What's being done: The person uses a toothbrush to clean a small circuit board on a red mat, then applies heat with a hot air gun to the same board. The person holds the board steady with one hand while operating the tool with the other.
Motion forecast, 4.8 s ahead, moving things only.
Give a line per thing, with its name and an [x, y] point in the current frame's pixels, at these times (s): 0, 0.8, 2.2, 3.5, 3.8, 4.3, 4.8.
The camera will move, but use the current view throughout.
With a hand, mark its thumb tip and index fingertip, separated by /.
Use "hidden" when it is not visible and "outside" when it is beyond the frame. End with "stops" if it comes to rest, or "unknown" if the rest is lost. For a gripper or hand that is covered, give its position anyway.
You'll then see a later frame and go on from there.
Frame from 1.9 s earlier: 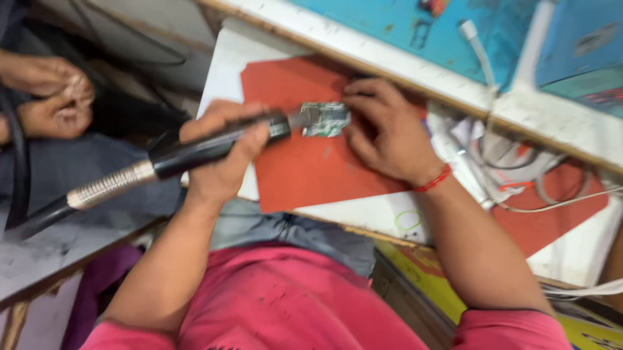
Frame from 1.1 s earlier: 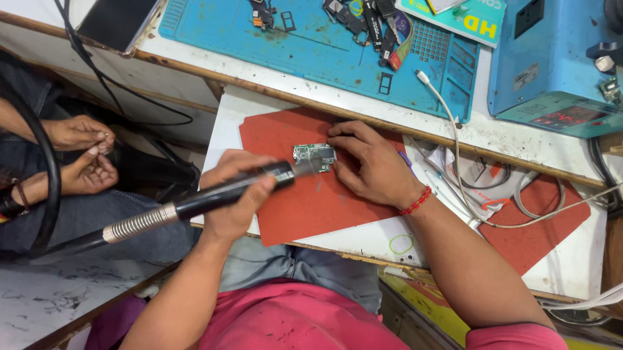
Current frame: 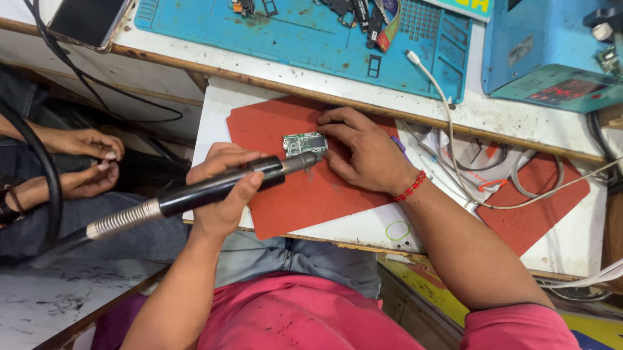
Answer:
black hot air gun: [202, 192] [196, 184] [201, 189] [192, 186] [195, 190] [202, 192] [191, 191]

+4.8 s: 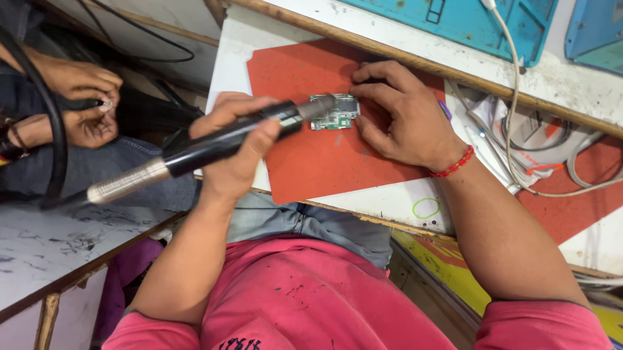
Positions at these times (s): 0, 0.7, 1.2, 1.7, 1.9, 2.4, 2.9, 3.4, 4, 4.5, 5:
black hot air gun: [206, 149] [206, 143] [209, 147] [221, 154] [218, 151] [208, 147] [210, 139] [206, 141] [215, 147] [214, 150] [221, 148]
left hand: [277, 126]/[270, 106] [271, 125]/[273, 107] [278, 128]/[278, 110] [282, 127]/[279, 107] [283, 127]/[280, 107] [274, 118]/[268, 101] [277, 119]/[271, 102] [277, 122]/[272, 103] [281, 118]/[273, 103] [278, 124]/[273, 105] [292, 129]/[281, 106]

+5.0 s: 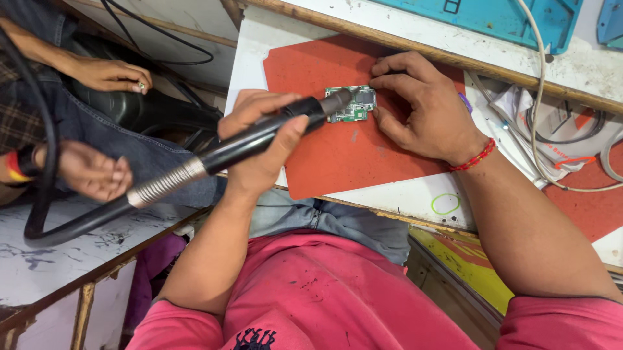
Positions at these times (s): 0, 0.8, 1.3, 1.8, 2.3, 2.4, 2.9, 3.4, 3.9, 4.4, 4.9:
black hot air gun: [239, 146] [233, 148] [233, 144] [234, 145] [240, 145] [230, 141] [227, 142] [230, 139] [243, 145] [238, 139] [243, 142]
left hand: [308, 125]/[297, 103] [291, 120]/[290, 102] [294, 121]/[293, 105] [295, 124]/[294, 109] [300, 122]/[299, 107] [294, 117]/[293, 103] [288, 118]/[288, 105] [293, 120]/[292, 106] [298, 122]/[296, 105] [300, 116]/[296, 101] [309, 123]/[303, 107]
right hand: [379, 111]/[375, 85] [378, 115]/[369, 85] [377, 115]/[369, 87] [379, 118]/[372, 88] [388, 122]/[382, 91] [389, 125]/[381, 94] [386, 120]/[378, 91] stops

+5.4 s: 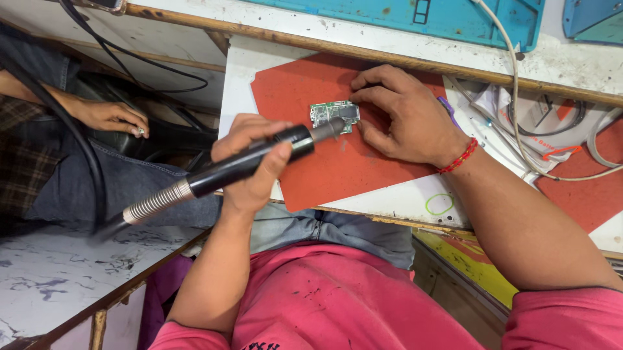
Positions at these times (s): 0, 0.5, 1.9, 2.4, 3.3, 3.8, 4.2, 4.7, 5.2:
black hot air gun: [232, 168] [234, 170] [237, 166] [215, 166] [217, 164] [227, 171] [230, 167] [235, 172] [234, 178]
right hand: [364, 127]/[356, 98] [369, 128]/[358, 101] [375, 127]/[367, 104] [364, 121]/[355, 100] [360, 120]/[354, 96] [363, 126]/[354, 102] [367, 130]/[357, 104] [368, 130]/[359, 105] [366, 122]/[359, 99]

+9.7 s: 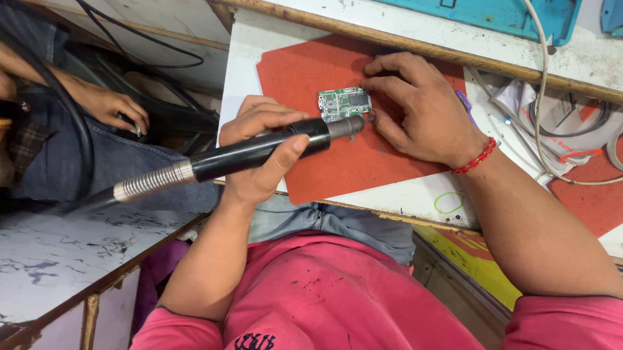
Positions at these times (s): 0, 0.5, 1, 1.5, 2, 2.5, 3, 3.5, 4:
black hot air gun: [237, 157] [230, 154] [223, 151] [223, 150] [217, 148] [215, 151] [221, 152] [230, 156] [235, 160]
left hand: [299, 133]/[292, 113] [291, 123]/[286, 107] [285, 119]/[277, 103] [286, 120]/[278, 105] [279, 124]/[277, 109] [280, 125]/[277, 109] [286, 128]/[282, 113] [291, 129]/[286, 115] [293, 131]/[289, 115]

